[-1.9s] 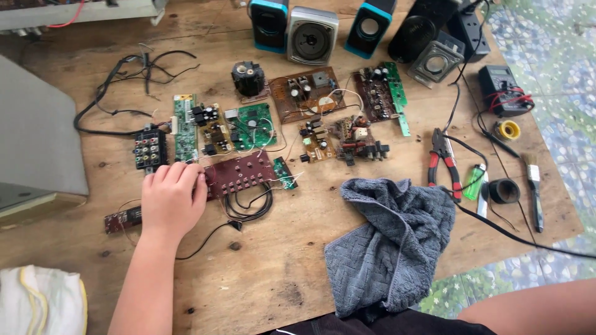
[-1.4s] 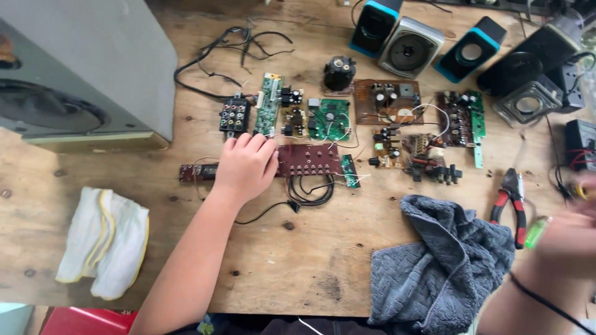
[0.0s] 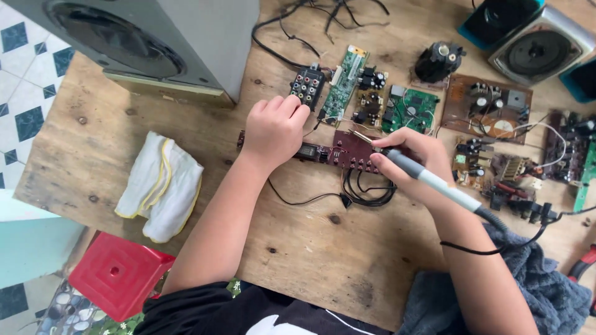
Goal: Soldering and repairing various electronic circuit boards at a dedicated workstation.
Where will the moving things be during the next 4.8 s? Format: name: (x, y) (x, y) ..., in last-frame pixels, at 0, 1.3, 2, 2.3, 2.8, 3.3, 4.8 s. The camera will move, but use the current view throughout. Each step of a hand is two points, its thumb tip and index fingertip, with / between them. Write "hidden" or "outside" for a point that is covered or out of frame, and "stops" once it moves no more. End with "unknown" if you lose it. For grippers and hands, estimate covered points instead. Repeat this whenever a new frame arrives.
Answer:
white and grey soldering iron: (430, 180) (422, 177) (531, 255) (531, 250) outside (585, 252) (577, 248)
left hand: (293, 114)/(297, 122) (390, 182)/(389, 173) (293, 111)/(306, 104) (386, 172)/(386, 173) (471, 194)/(482, 185) (481, 198)/(473, 181) (475, 201)/(468, 187)
right hand: (375, 156)/(375, 143) (511, 281)/(503, 239) (519, 221)/(533, 217) (516, 211)/(518, 190) outside/(594, 209) (551, 206)/(538, 193) (540, 199)/(528, 217)

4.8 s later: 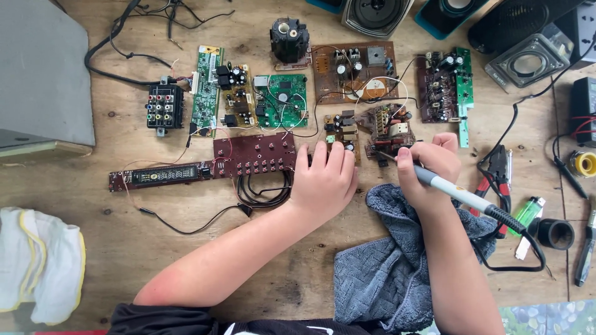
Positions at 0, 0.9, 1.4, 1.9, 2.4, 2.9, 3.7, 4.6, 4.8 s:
white and grey soldering iron: (443, 185) (440, 180) (441, 178) (446, 178) (453, 175) (457, 183) (452, 186) (447, 186) (447, 185)
left hand: (354, 168)/(345, 156) (348, 171)/(339, 159) (349, 173)/(339, 160) (350, 171)/(342, 159) (355, 172)/(360, 154) (362, 179)/(366, 150) stops
right hand: (403, 148)/(403, 168) (402, 146)/(397, 166) (401, 147)/(401, 168) (402, 145)/(399, 162) (410, 145)/(402, 158) (417, 150)/(408, 159) (415, 146)/(409, 151) (414, 142)/(414, 159) (416, 141)/(416, 159)

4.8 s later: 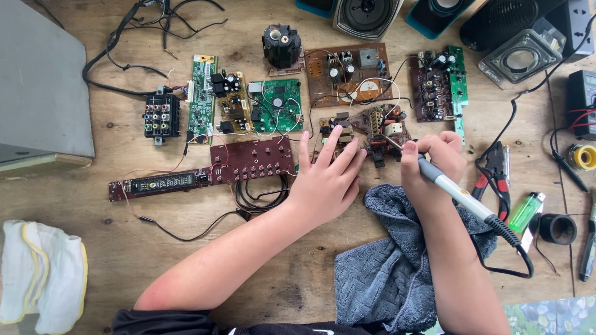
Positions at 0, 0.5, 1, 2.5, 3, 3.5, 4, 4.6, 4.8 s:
white and grey soldering iron: (444, 183) (442, 185) (441, 187) (499, 155) (475, 149) (459, 149) (469, 149) (472, 148) (475, 149)
right hand: (411, 141)/(412, 158) (409, 142)/(412, 158) (405, 143)/(409, 159) (468, 112)/(468, 129) (443, 114)/(448, 115) (430, 116)/(436, 116) (439, 115)/(444, 116) (439, 115)/(444, 114) (444, 114)/(449, 112)

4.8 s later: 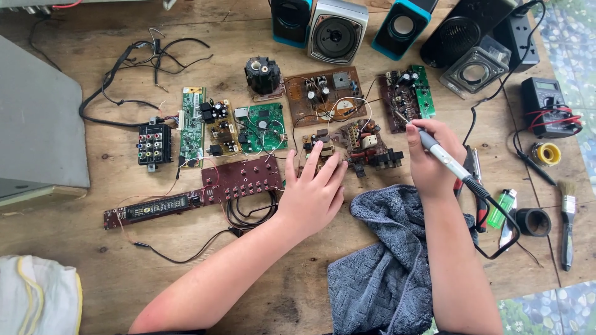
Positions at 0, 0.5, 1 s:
white and grey soldering iron: (440, 153) (437, 156) (457, 158)
right hand: (409, 124)/(413, 122) (404, 128)/(410, 126) (423, 133)/(434, 128)

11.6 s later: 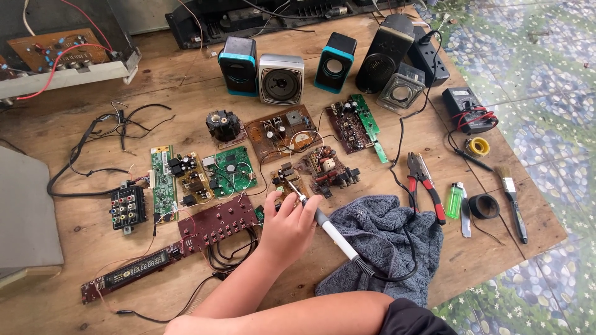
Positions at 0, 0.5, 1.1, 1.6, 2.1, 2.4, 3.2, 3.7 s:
white and grey soldering iron: (331, 230) (331, 231) (329, 233) (322, 232) (335, 248) (373, 194) (414, 145) (416, 148)
left hand: (312, 217)/(319, 195) (314, 217)/(319, 197) (309, 210)/(317, 201) (304, 208)/(312, 192) (316, 224)/(325, 198) (320, 224)/(319, 200) (324, 222)/(328, 217) (323, 222)/(327, 215)

